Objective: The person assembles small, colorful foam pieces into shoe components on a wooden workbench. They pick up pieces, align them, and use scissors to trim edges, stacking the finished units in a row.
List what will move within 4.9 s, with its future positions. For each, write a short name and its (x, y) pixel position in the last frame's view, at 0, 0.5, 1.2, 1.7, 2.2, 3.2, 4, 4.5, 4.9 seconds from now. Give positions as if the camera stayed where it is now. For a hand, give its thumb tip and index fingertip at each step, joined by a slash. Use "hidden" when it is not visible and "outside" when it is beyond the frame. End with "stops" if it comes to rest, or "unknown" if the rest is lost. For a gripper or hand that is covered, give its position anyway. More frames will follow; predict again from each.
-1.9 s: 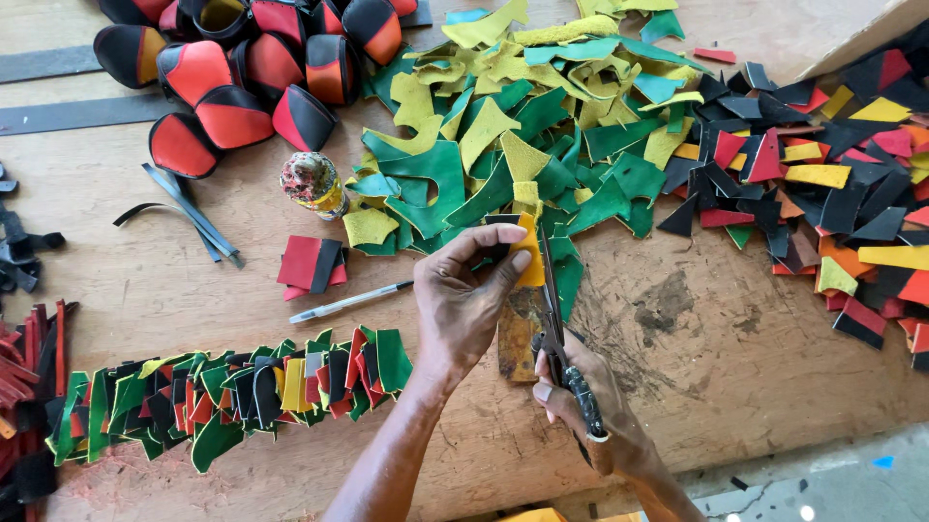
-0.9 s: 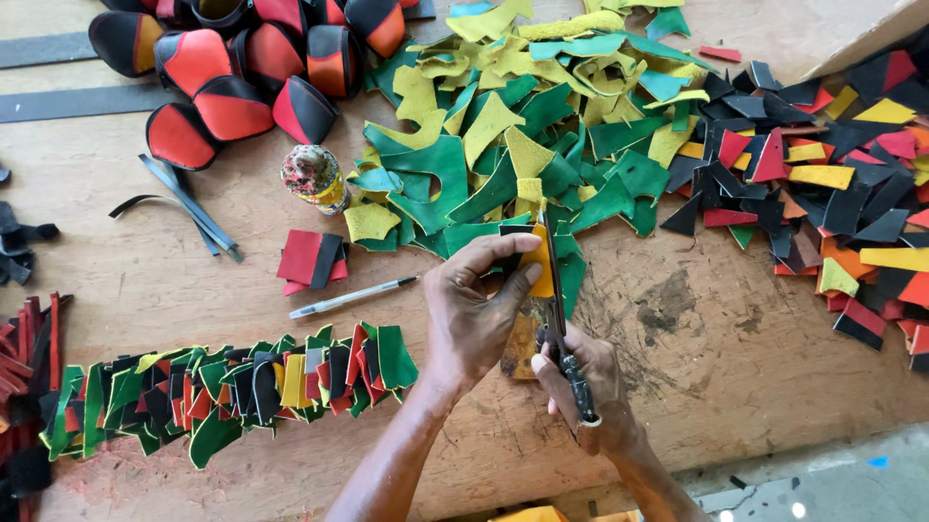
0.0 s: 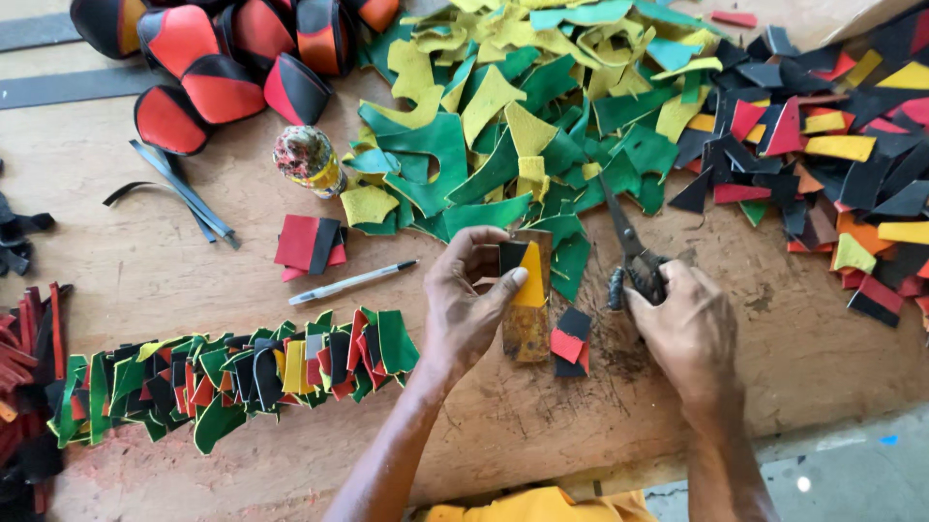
yellow and black joined foam piece: (523, 273) (506, 301) (515, 308) (502, 293) (498, 288) (493, 277) (482, 283) (483, 286) (491, 286)
worn brown rectangular template: (527, 296) (523, 305) (524, 308) (511, 291) (511, 287) (492, 272) (494, 274) (498, 278) (504, 282)
left hand: (525, 272)/(507, 237) (512, 304)/(483, 257) (516, 305)/(506, 269) (490, 285)/(491, 256) (464, 269)/(484, 251) (460, 263)/(469, 245) (467, 263)/(474, 248) (468, 264)/(477, 254) (482, 278)/(480, 252)
right hand: (626, 287)/(655, 284) (568, 303)/(569, 279) (547, 299)/(550, 267) (519, 278)/(520, 263) (518, 273)/(527, 261) (522, 268)/(525, 269) (506, 290)/(516, 271) (511, 278)/(516, 267) (524, 264)/(523, 259)

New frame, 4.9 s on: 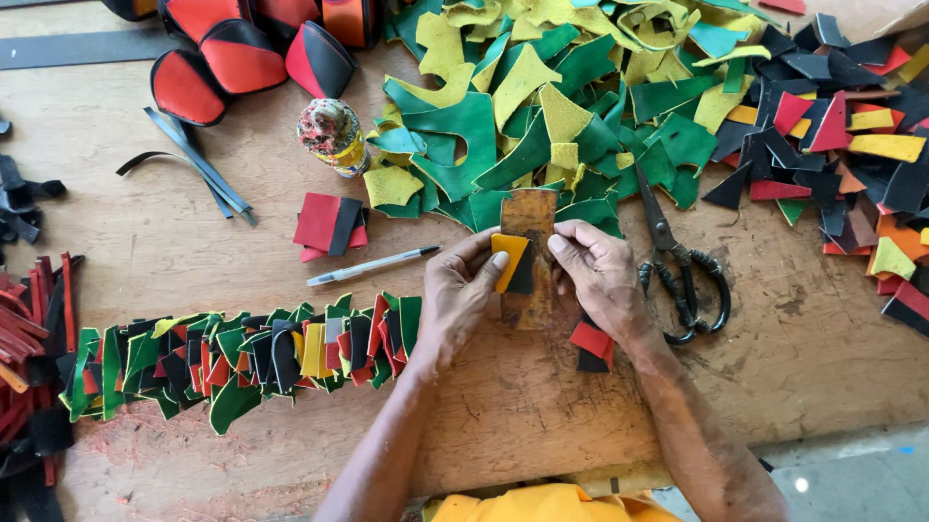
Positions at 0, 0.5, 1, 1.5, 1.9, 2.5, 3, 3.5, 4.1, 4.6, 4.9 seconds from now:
yellow and black joined foam piece: (512, 264) (519, 260) (519, 260) (519, 262) (519, 262) (518, 266) (516, 269) (511, 265) (486, 253) (485, 254) (477, 247)
worn brown rectangular template: (527, 260) (532, 260) (534, 260) (535, 262) (535, 262) (536, 265) (532, 269) (526, 267) (501, 256) (499, 256) (490, 249)
long green foam scrap with yellow backing: (582, 212) (582, 212) (582, 212) (582, 212) (582, 212) (582, 212) (582, 212) (582, 212) (582, 212) (567, 217) (604, 192)
left hand: (505, 255)/(503, 227) (467, 231)/(504, 229) (503, 253)/(509, 231) (508, 256)/(509, 231) (509, 259)/(510, 233) (511, 259)/(514, 239) (519, 269)/(518, 247) (517, 264)/(516, 247) (494, 252)/(487, 237) (493, 252)/(486, 236) (486, 245)/(479, 231)
right hand: (550, 243)/(548, 237) (537, 255)/(544, 240) (536, 255)/(544, 240) (537, 259)/(543, 241) (536, 259)/(543, 245) (538, 260)/(541, 245) (537, 265)/(537, 248) (570, 231)/(556, 223) (650, 193)/(652, 183) (585, 227)/(602, 207) (636, 209)/(635, 202)

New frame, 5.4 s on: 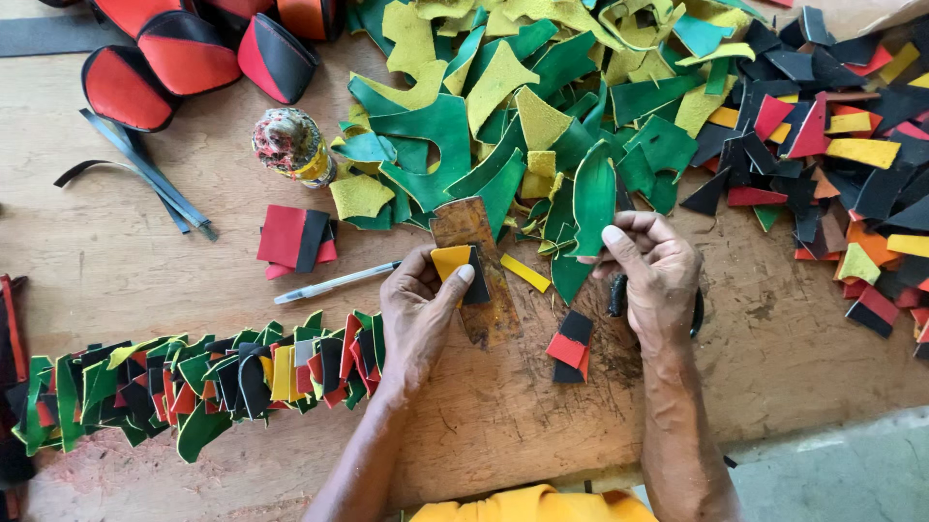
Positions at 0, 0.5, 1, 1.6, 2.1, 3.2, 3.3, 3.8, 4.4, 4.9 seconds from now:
yellow and black joined foam piece: (460, 271) (473, 280) (476, 282) (479, 283) (467, 283) (449, 268) (452, 272) (467, 289) hidden hidden
worn brown rectangular template: (475, 271) (490, 283) (492, 291) (492, 294) (482, 305) (476, 310) stops
long green foam scrap with yellow backing: (594, 200) (573, 207) (593, 323) (532, 305) (549, 279) (526, 290) (528, 289) (519, 305) (499, 304) (504, 302)
left hand: (469, 268)/(462, 252) (482, 278)/(472, 254) (485, 280)/(477, 256) (488, 278)/(478, 257) (479, 288)/(444, 245) (523, 316)/(508, 263) (512, 306)/(505, 259) (450, 278)/(452, 252) (490, 297)/(468, 285) (487, 293)/(485, 261)
right hand: (611, 232)/(612, 221) (587, 245)/(589, 229) (577, 262)/(579, 228) (561, 251)/(567, 221) (550, 305)/(568, 290) (545, 337)/(547, 301) (543, 333)/(543, 298) (534, 336)/(542, 325) (530, 340)/(531, 320) (523, 349)/(533, 319)

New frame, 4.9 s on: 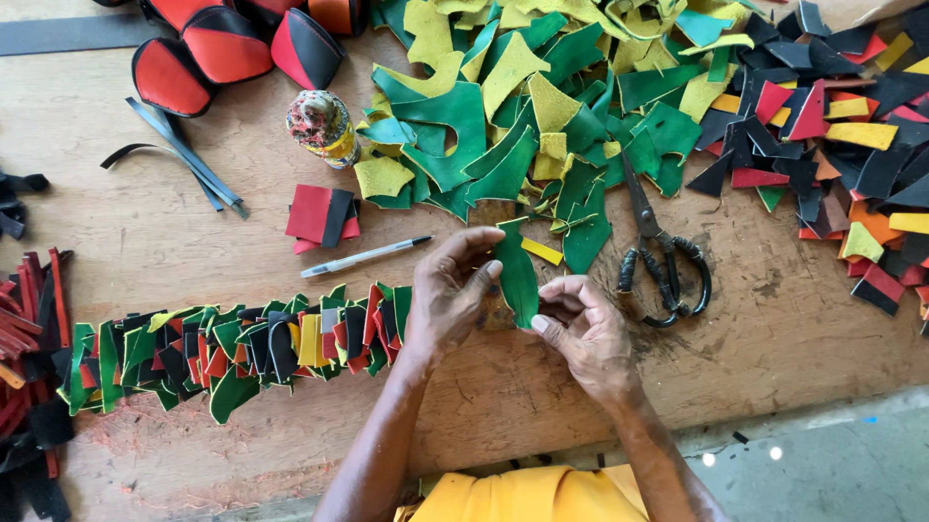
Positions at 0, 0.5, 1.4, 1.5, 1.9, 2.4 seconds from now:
left hand: (500, 267)/(498, 236) (500, 264)/(481, 230) (478, 244)/(469, 229) (469, 242)/(462, 228) stops

